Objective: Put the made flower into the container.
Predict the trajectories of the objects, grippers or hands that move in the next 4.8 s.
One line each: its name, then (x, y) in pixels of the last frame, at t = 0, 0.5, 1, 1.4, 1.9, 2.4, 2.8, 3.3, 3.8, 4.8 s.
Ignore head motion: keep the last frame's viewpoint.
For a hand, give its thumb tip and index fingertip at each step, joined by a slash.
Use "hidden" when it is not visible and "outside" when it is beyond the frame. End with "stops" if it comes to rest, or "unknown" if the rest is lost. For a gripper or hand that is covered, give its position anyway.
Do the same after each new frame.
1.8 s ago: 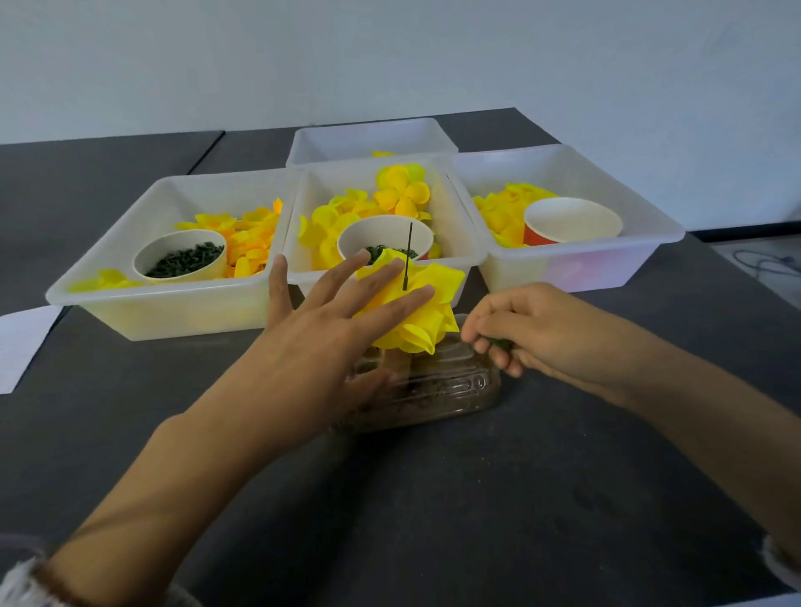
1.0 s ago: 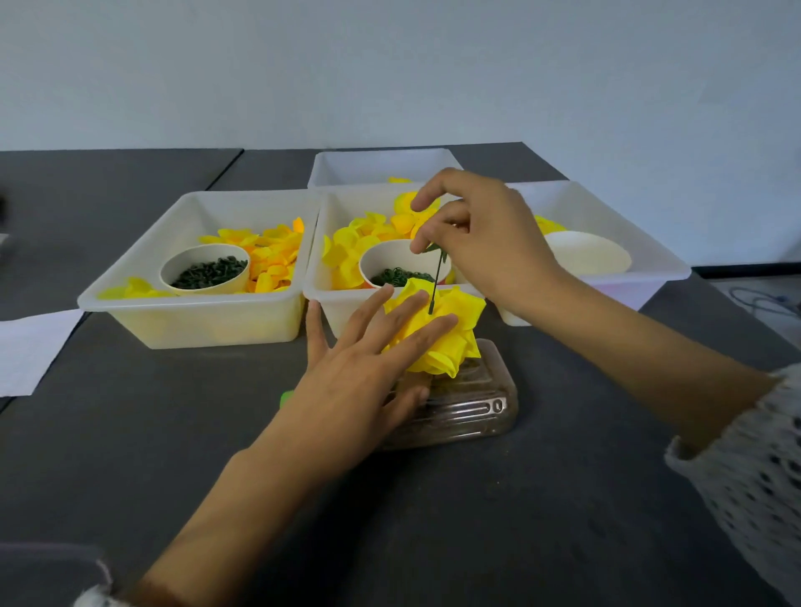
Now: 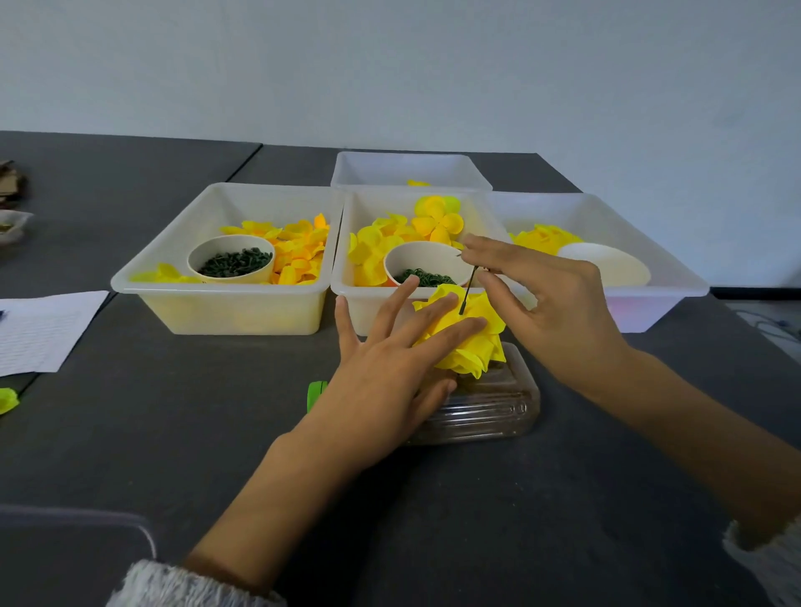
yellow fabric rose: (464, 332) (466, 330) (467, 331) (467, 331) (464, 332) (465, 330) (463, 332) (453, 335) (446, 334) (458, 466)
green star-shaped calyx: (474, 255) (475, 259) (475, 262) (478, 261) (473, 275) (463, 303) (458, 314) (455, 325) hidden hidden
left hand: (452, 372)/(480, 310) (454, 371)/(480, 308) (453, 372)/(480, 308) (453, 373)/(479, 309) (452, 373)/(481, 308) (452, 374)/(483, 311) (461, 381)/(491, 315) (424, 343)/(451, 322) (347, 309)/(374, 280) (473, 492)/(468, 427)
right hand: (487, 272)/(469, 248) (493, 268)/(467, 241) (489, 265)/(459, 243) (490, 276)/(480, 252) (482, 286)/(488, 253) (456, 284)/(469, 292) (444, 297)/(467, 309) (441, 304)/(464, 317) (442, 303)/(464, 321) (541, 450)/(520, 430)

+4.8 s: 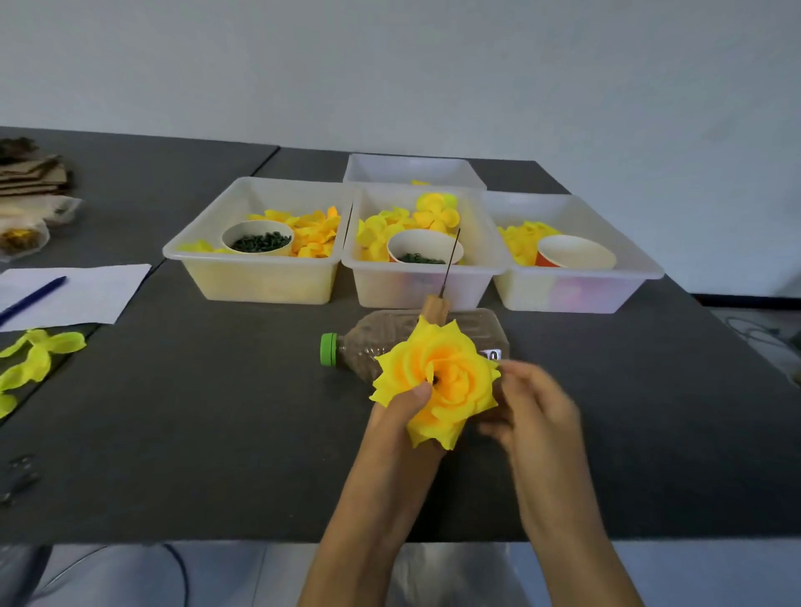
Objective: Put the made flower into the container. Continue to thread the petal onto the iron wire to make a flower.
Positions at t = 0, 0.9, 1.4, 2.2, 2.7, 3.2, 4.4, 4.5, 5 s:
yellow fabric rose: (436, 380) (445, 402) (437, 416) (478, 467) (502, 390) (458, 137) (429, 153) stops
left hand: (441, 381)/(445, 356) (412, 395)/(472, 401) (394, 381)/(446, 381) (425, 390)/(465, 395) (473, 380)/(475, 377) (381, 251)/(372, 270) (267, 238)/(257, 236) stops
right hand: (500, 373)/(484, 358) (434, 426)/(433, 418) (458, 424)/(461, 400) (494, 420)/(505, 385) (508, 365)/(489, 364) (470, 145)/(467, 155) (537, 338)/(522, 334) (541, 337)/(527, 332) (536, 341)/(521, 338)

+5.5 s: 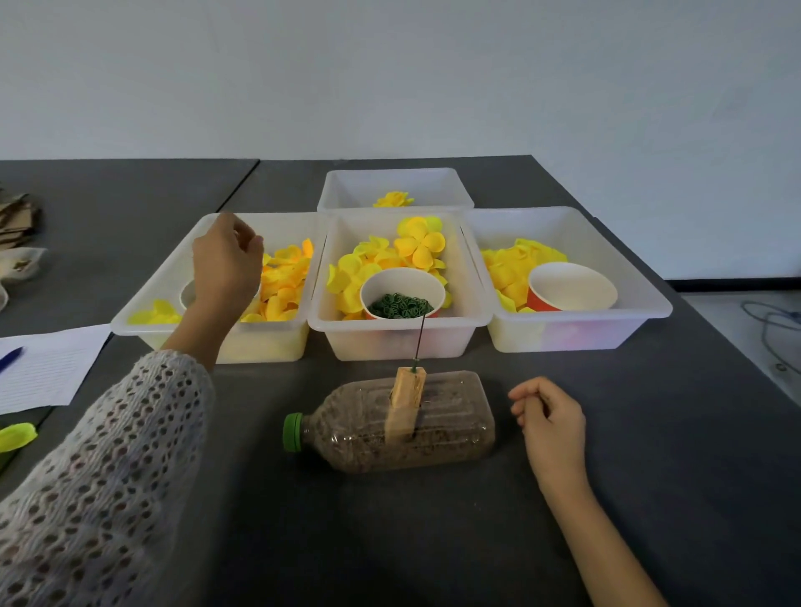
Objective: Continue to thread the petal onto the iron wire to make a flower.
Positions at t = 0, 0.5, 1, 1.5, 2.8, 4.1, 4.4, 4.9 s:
small dark green tube: hidden (394, 257) (429, 294) (426, 286) (430, 293) (416, 359) stops
left hand: (253, 235)/(250, 239) (390, 264)/(397, 260) (421, 298)/(433, 299) (421, 294)/(425, 293) (434, 299)/(425, 296) (328, 265)/(337, 273) (272, 268)/(272, 260) (293, 276)/(281, 273)

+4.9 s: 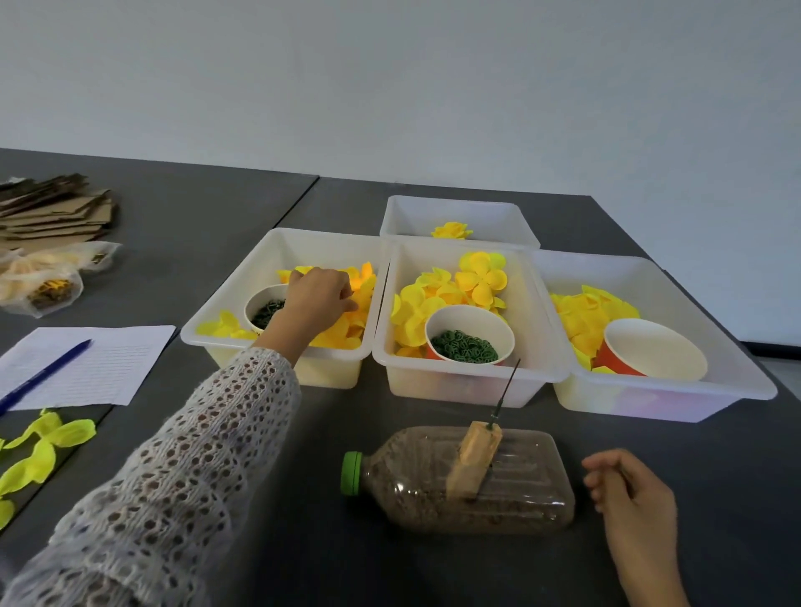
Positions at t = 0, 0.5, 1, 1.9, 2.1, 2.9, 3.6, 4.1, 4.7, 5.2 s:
small yellow petal piece: hidden (357, 278) (406, 220) (557, 336) (561, 323) (521, 361) (507, 373) (492, 425) stops
left hand: (355, 300)/(343, 296) (347, 289)/(332, 282) (397, 248)/(393, 257) (520, 333)/(508, 369) (502, 309)/(506, 364) (506, 338)/(501, 366) (489, 350)/(484, 379) (479, 403)/(455, 432) (512, 403)/(529, 415) (523, 421)/(526, 426)
right hand: (604, 470)/(582, 469) (608, 474)/(582, 467) (602, 448)/(586, 440) (560, 346)/(542, 298) (559, 316)/(555, 328) (546, 350)/(536, 373) (538, 366)/(526, 384) (518, 410)/(535, 442) (464, 337)/(461, 335) (443, 343)/(457, 351)

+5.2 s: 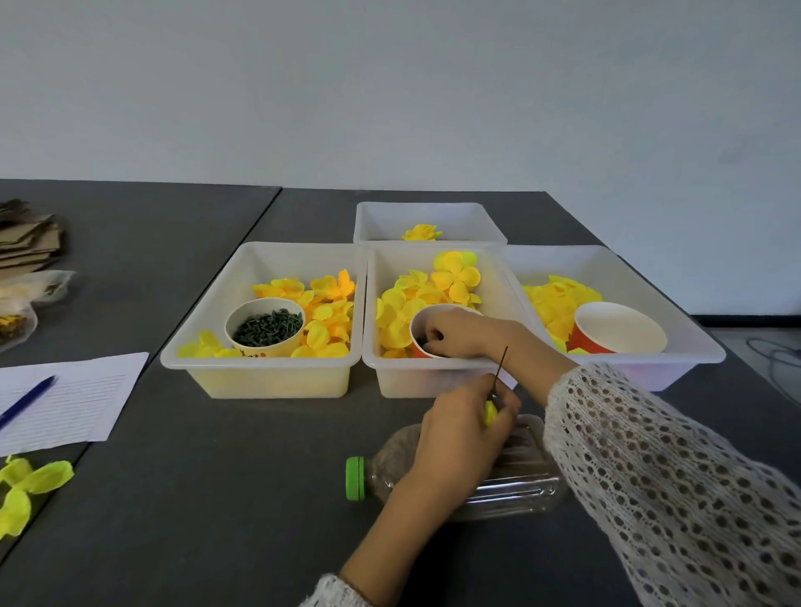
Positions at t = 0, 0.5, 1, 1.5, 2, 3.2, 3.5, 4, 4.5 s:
small green plastic cap: hidden hidden (439, 306) (496, 327) (504, 348) (492, 393) (492, 398) (489, 390) (501, 353)
left hand: (514, 406)/(518, 411) (519, 401)/(497, 410) (518, 400)/(496, 410) (518, 401)/(494, 413) (518, 401)/(496, 406) (518, 402)/(497, 406) (517, 402)/(501, 398) (510, 404)/(491, 419) (521, 407)/(495, 414)
right hand: (428, 341)/(443, 348) (435, 340)/(442, 351) (440, 304)/(450, 318) (500, 323)/(500, 355) (515, 345)/(513, 360) (504, 350)/(500, 351) (482, 379)/(490, 384) (480, 400)/(489, 392) (491, 363)/(502, 359)

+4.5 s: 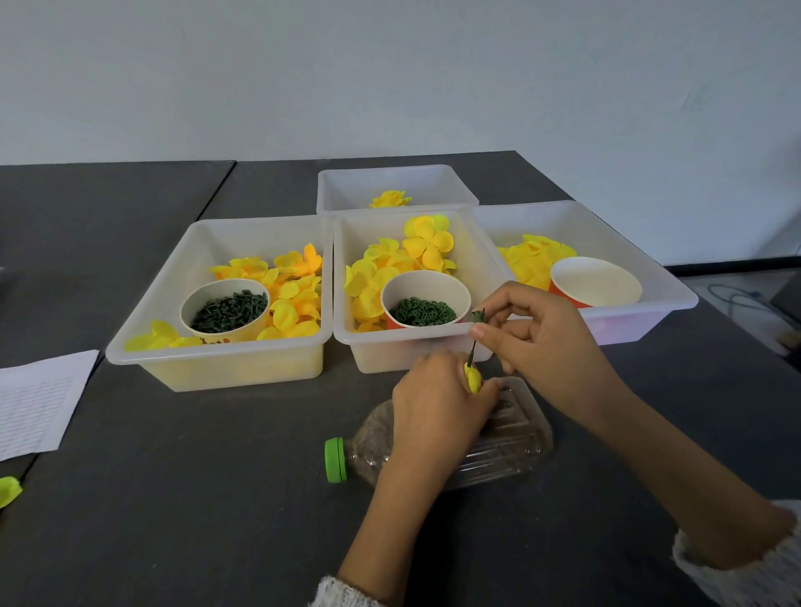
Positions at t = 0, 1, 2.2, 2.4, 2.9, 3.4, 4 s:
small green plastic cap: (478, 317) (482, 311) (470, 367) (469, 368) stops
left hand: (502, 371)/(476, 381) (501, 371)/(470, 382) (499, 372)/(475, 372) (498, 371)/(474, 373) (493, 375)/(472, 377) (503, 372)/(476, 382) (527, 382)/(484, 336)
right hand: (468, 328)/(479, 323) (476, 323)/(483, 312) (459, 352)/(472, 360) (457, 355)/(475, 362) (452, 364)/(466, 374) (459, 300)/(457, 325) (367, 256)/(386, 254)

